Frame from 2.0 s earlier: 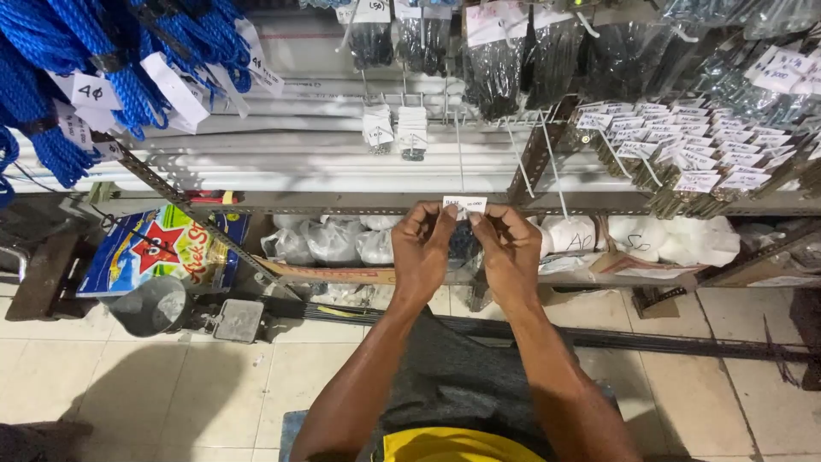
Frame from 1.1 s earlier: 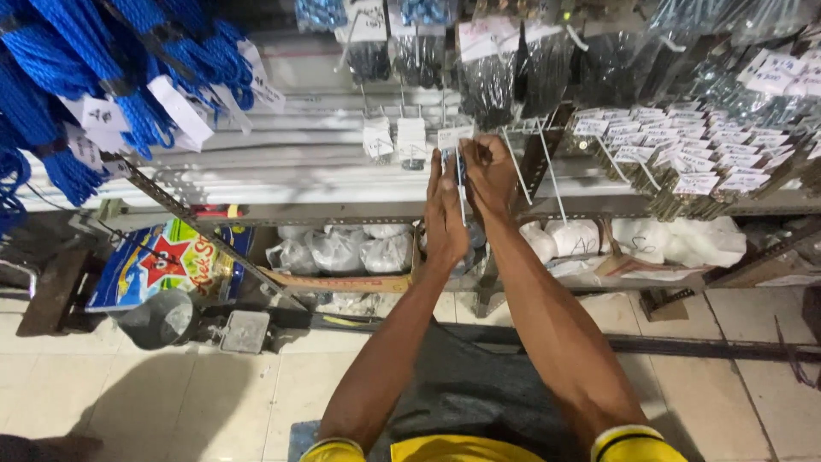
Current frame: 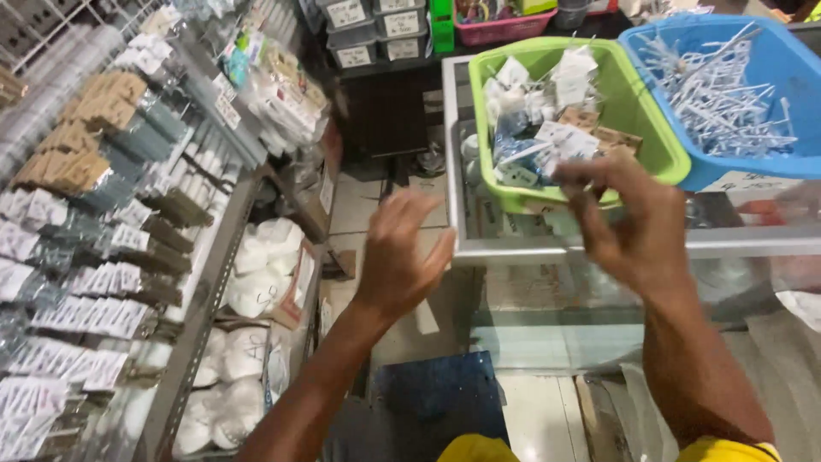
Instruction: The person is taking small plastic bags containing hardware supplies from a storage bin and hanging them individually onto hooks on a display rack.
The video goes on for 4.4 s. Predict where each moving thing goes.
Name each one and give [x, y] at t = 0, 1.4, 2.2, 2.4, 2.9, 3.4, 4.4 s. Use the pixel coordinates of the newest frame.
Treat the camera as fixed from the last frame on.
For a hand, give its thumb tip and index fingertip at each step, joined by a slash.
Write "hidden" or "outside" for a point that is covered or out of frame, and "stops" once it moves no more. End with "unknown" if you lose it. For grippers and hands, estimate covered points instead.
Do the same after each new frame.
small bag of blue hardware with white label: hidden [343, 330] outside outside outside outside outside
left hand: [449, 231]/[443, 206] [279, 364]/[285, 361] outside outside outside outside outside
right hand: [566, 185]/[562, 172] [349, 309]/[358, 304] outside outside outside outside outside

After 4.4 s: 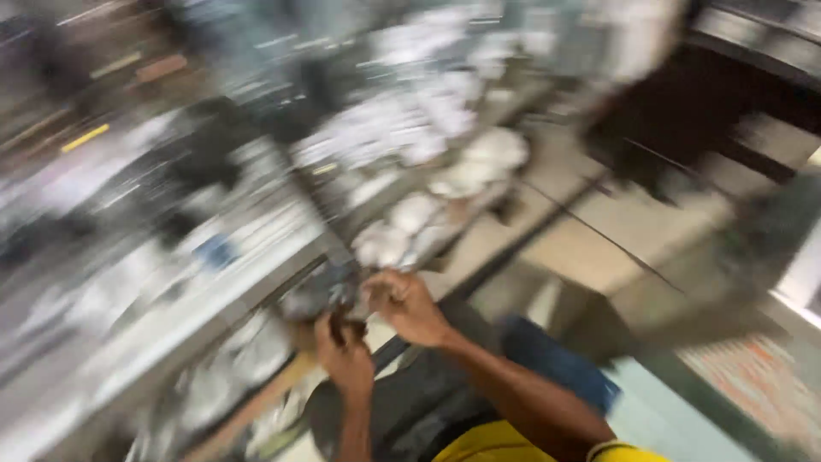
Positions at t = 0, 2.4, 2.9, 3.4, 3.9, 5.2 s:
small bag of blue hardware with white label: hidden [585, 325] [355, 365] [276, 345] [272, 334] [216, 268]
left hand: [348, 327]/[339, 311] [563, 358]/[562, 332] [314, 372]/[328, 378] [220, 360]/[244, 360] [220, 348]/[241, 348] [268, 361]/[263, 342]
right hand: [371, 293]/[363, 295] [575, 299]/[576, 292] [349, 361]/[352, 362] [267, 336]/[271, 341] [259, 321]/[263, 327] [299, 303]/[293, 308]

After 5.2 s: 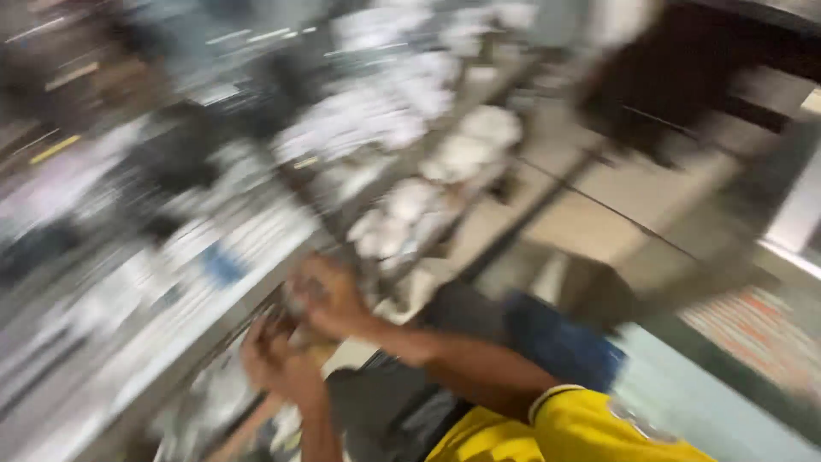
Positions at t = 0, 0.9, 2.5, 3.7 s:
small bag of blue hardware with white label: hidden outside [543, 304] [252, 348]
left hand: [274, 341]/[267, 324] [814, 252]/outside [531, 313]/[527, 296] [222, 357]/[240, 355]
right hand: [295, 283]/[290, 288] outside [553, 267]/[550, 280] [249, 330]/[268, 334]

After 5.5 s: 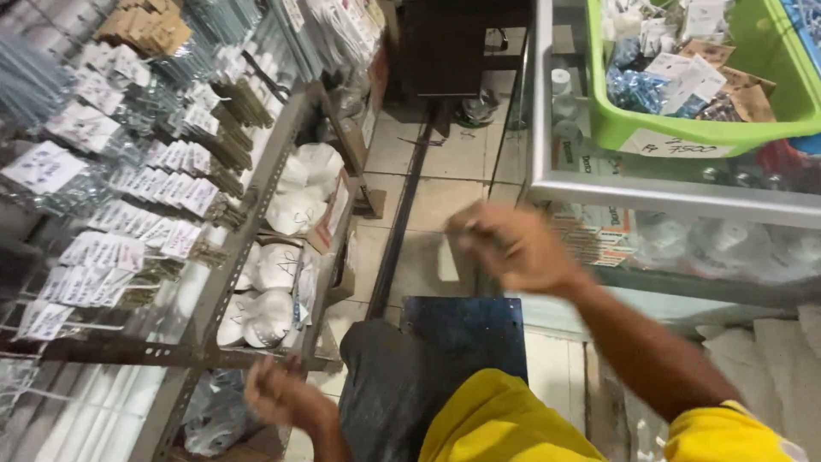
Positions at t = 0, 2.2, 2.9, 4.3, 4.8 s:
small bag of blue hardware with white label: hidden [403, 327] outside outside outside
left hand: [267, 369]/[258, 368] [382, 374]/[359, 314] outside outside outside
right hand: [470, 236]/[449, 233] [417, 265]/[386, 255] outside outside outside

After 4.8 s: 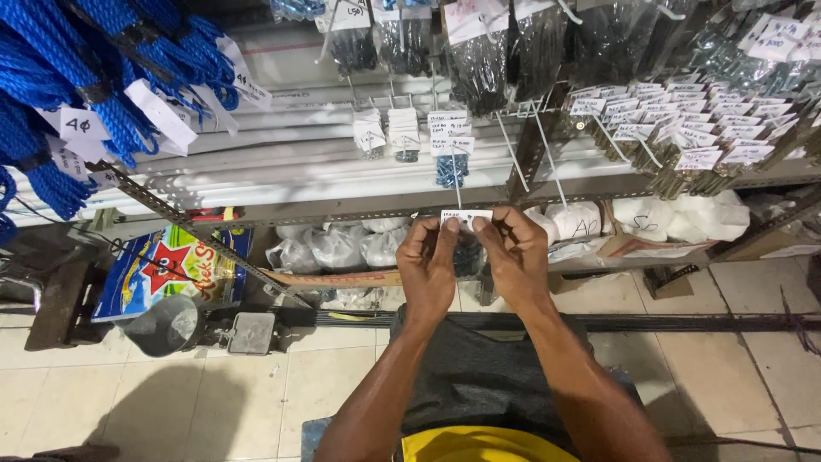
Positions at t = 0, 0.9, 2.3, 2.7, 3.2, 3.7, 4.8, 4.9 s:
small bag of blue hardware with white label: [466, 239] [458, 201] hidden hidden hidden [441, 171] stops
small bag of blue hardware with white label: hidden hidden hidden outside outside outside [568, 302] [548, 296]
left hand: [452, 218]/[460, 231] [443, 178]/[454, 190] [547, 305]/[536, 309] [570, 326]/[561, 329] [568, 330]/[563, 338] [610, 365]/[610, 365] [547, 295]/[552, 296] [522, 288]/[532, 298]
right hand: [479, 221]/[475, 227] [468, 192]/[465, 201] outside outside unknown

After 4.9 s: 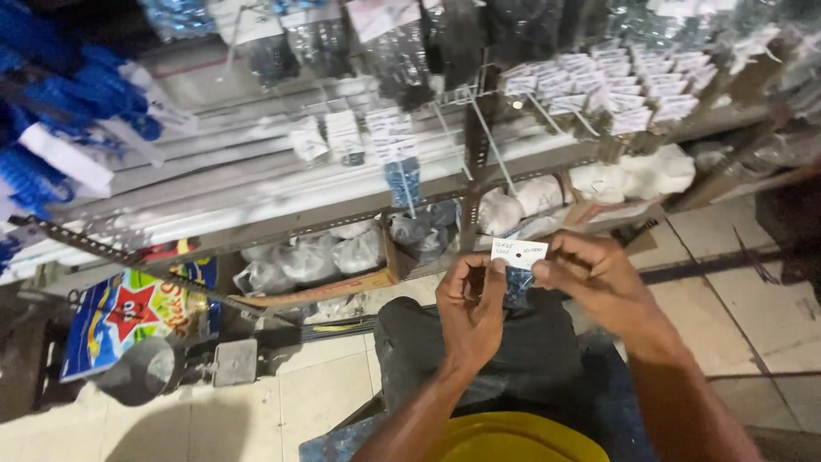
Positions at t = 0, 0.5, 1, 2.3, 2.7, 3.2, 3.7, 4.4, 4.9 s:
small bag of blue hardware with white label: [517, 271] [475, 210] [473, 189] [459, 169] [441, 131] [433, 120] stops
left hand: [493, 267]/[504, 276] [459, 198]/[457, 205] [455, 182]/[459, 189] [434, 170]/[434, 166] [436, 188]/[433, 182] [501, 271]/[489, 267] [584, 334]/[583, 324] [610, 359]/[608, 348] [648, 363]/[645, 357]
right hand: [527, 271]/[539, 277] [485, 198]/[478, 209] [484, 172]/[482, 175] [471, 156]/[461, 156] [472, 130]/[455, 133] [502, 135]/[493, 123] outside outside unknown

